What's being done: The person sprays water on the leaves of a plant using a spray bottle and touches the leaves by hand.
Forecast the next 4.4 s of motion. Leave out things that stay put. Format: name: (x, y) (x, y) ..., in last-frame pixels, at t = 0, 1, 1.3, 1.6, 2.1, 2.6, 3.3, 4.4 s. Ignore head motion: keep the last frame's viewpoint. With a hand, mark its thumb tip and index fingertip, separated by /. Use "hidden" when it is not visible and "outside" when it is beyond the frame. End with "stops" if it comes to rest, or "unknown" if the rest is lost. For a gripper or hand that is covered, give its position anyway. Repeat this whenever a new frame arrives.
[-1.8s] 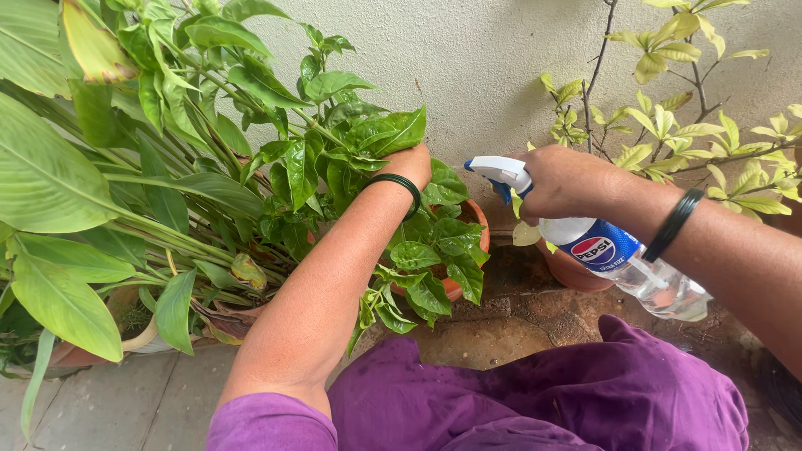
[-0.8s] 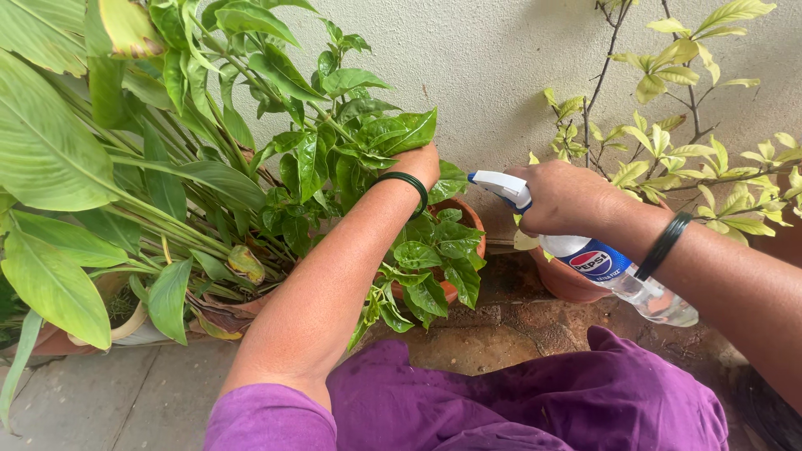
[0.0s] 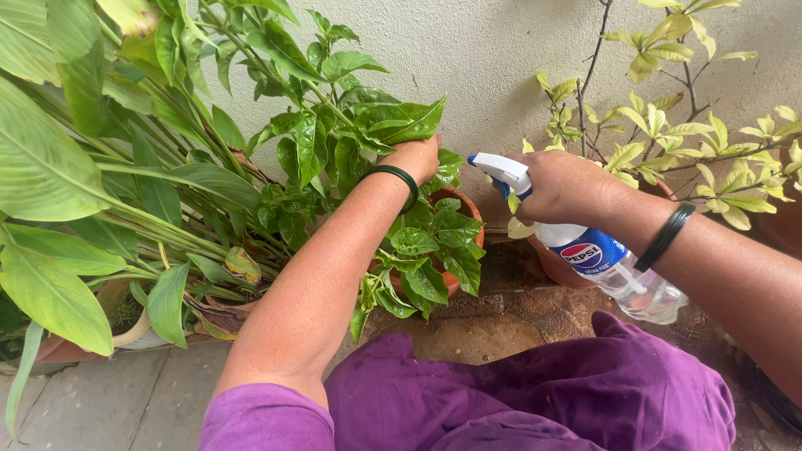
Pepsi spray bottle with white and blue trigger: (581, 249) (562, 251) (564, 257) (563, 252) (568, 265) (534, 279) (503, 283) (497, 242)
left hand: (424, 161)/(435, 145) (428, 174)/(428, 162) (420, 159)/(417, 155) (428, 167)/(427, 161) (421, 155)/(416, 158) (414, 151)/(416, 150) (422, 167)/(417, 161) (465, 178)/(467, 177)
right hand: (525, 217)/(507, 177) (501, 210)/(485, 183) (507, 215)/(489, 184) (499, 209)/(494, 183) (511, 225)/(495, 192) (492, 233)/(487, 201) (470, 259)/(455, 222) (484, 237)/(456, 204)

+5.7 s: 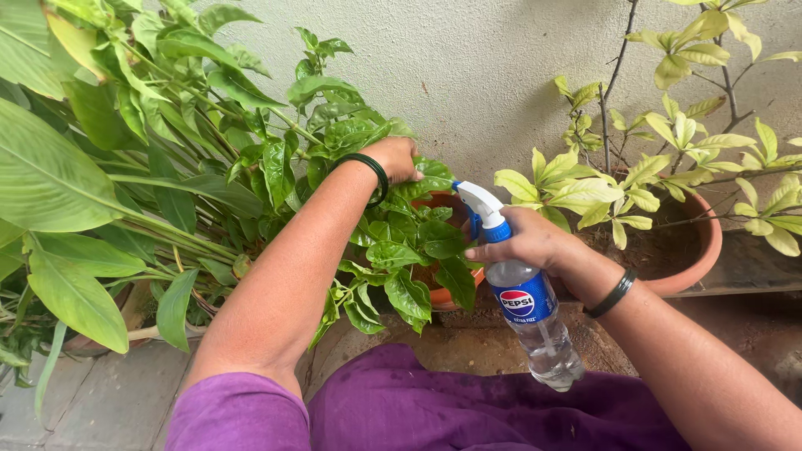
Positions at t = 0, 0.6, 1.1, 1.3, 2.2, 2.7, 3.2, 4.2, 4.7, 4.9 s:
Pepsi spray bottle with white and blue trigger: (518, 289) (530, 259) (530, 272) (532, 269) (526, 274) (521, 272) (514, 266) (519, 266) (512, 265) (523, 271)
left hand: (419, 179)/(414, 157) (420, 203)/(401, 193) (424, 144)/(415, 173) (427, 181)/(417, 169) (435, 164)/(425, 136) (436, 169)/(430, 138) (443, 142)/(437, 147) (459, 160)/(456, 149) (446, 117)/(449, 131) (444, 123)/(448, 141)
right hand: (472, 258)/(471, 238) (487, 240)/(489, 218) (488, 246)/(484, 232) (491, 244)/(478, 213) (485, 249)/(476, 215) (482, 244)/(475, 215) (477, 234)/(481, 212) (480, 231)/(484, 197) (474, 233)/(473, 195) (480, 232)/(481, 197)

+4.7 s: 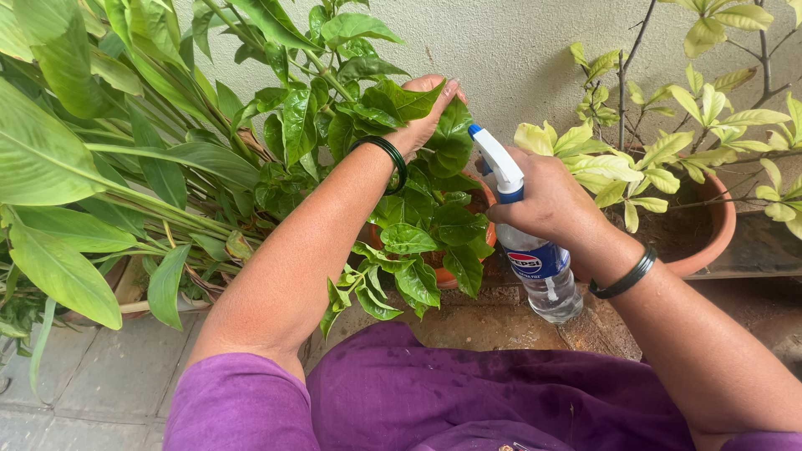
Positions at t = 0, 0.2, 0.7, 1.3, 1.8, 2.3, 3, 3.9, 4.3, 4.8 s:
Pepsi spray bottle with white and blue trigger: (529, 248) (540, 255) (541, 257) (544, 241) (538, 260) (533, 265) (542, 252) (555, 243) (587, 248) (589, 256)
left hand: (460, 86)/(461, 102) (456, 93)/(458, 113) (451, 144)/(440, 106) (453, 139)/(442, 111) (443, 124)/(439, 101) (449, 134)/(454, 125) (440, 174)/(446, 160) (481, 220)/(486, 184) (528, 232)/(525, 190) (473, 61)/(480, 23)
right hand: (490, 213)/(489, 171) (496, 211)/(497, 173) (496, 215)/(500, 186) (511, 203)/(514, 166) (493, 228)/(491, 193) (488, 235)/(479, 196) (495, 216)/(499, 181) (520, 209)/(516, 160) (550, 210)/(543, 142) (550, 214)/(536, 157)

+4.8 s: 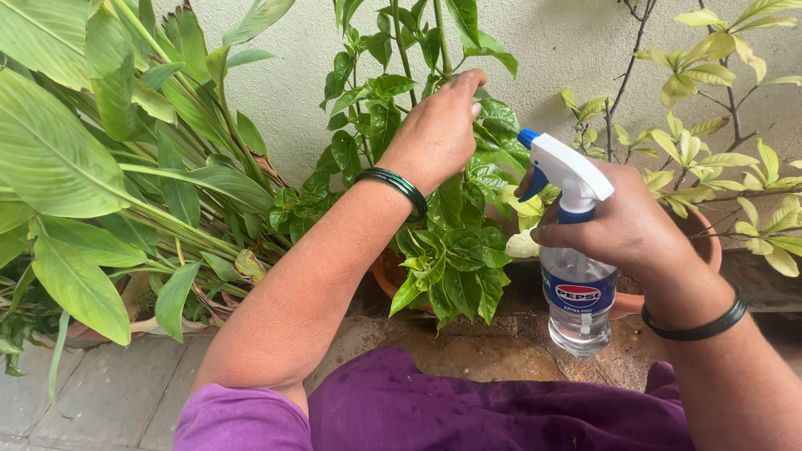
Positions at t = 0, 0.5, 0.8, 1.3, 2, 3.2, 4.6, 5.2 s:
Pepsi spray bottle with white and blue trigger: (578, 273) (562, 264) (559, 267) (569, 267) (577, 267) (577, 257) (624, 214) (631, 223)
left hand: (475, 103)/(482, 73) (490, 138)/(479, 121) (485, 143)/(483, 124) (483, 138)/(485, 118) (481, 144)/(475, 122) (469, 103)/(463, 86) (473, 92)/(497, 105) (476, 97)/(500, 111)
right hand: (542, 236)/(530, 186) (515, 213)/(530, 183) (511, 208)/(533, 198) (519, 204)/(537, 184) (528, 204)/(543, 182) (538, 190)/(541, 167) (529, 126)/(541, 95) (522, 133)/(538, 91)

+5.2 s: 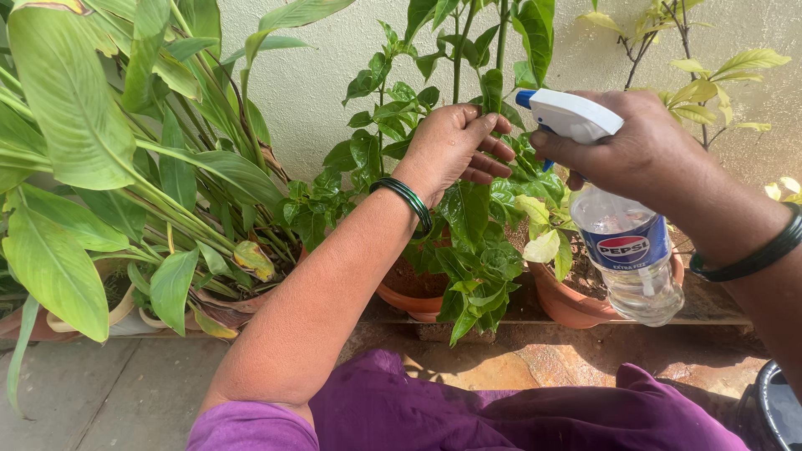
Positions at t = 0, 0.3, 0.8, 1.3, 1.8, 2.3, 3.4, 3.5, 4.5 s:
Pepsi spray bottle with white and blue trigger: (619, 229) (620, 223) (622, 208) (619, 209) (628, 221) (650, 232) (671, 256) (663, 261) (673, 262)
left hand: (490, 116)/(507, 131) (481, 93)/(495, 89) (446, 61)/(422, 30) (434, 38)/(434, 34) (478, 74)/(475, 53) (511, 111)/(512, 76) (504, 84)/(520, 82) (505, 108)/(521, 84) (488, 125)/(503, 90)
right hand: (537, 148)/(545, 116) (546, 136)/(560, 126) (552, 116)/(561, 110) (544, 120)/(560, 101) (540, 132)/(553, 95) (543, 146)/(577, 132) (556, 161)/(567, 128) (544, 167)/(554, 134) (545, 169)/(551, 132)

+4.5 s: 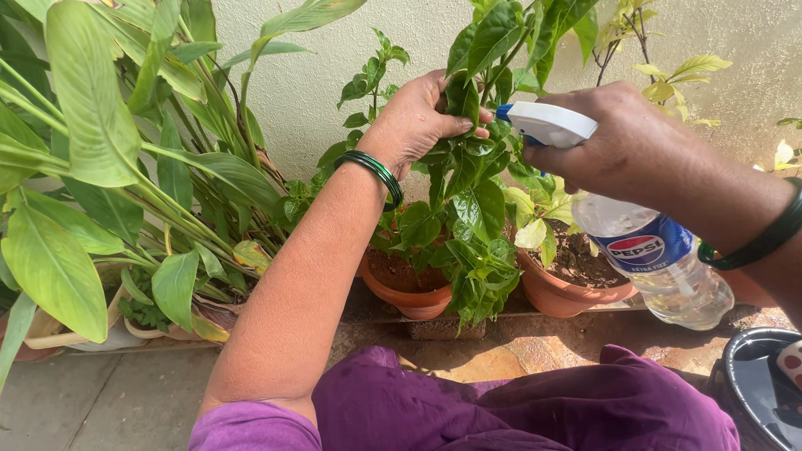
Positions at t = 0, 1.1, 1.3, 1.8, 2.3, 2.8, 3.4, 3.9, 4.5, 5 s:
Pepsi spray bottle with white and blue trigger: (629, 231) (599, 233) (607, 227) (632, 187) (728, 126) (748, 157) (741, 165) (731, 173) (752, 157) (752, 159)
left hand: (470, 124)/(482, 93) (462, 104)/(468, 83) (464, 104)/(456, 87) (419, 76)/(371, 20) outside outside (572, 17)/outside (591, 7)/outside outside outside
right hand: (523, 157)/(525, 127) (516, 160)/(516, 123) (519, 151)/(517, 115) (574, 91)/(580, 58) (630, 16)/(610, 20) (629, 43)/(642, 33) (631, 49)/(652, 21) (643, 50)/(666, 26) (649, 58)/(671, 38) (640, 57)/(657, 33)

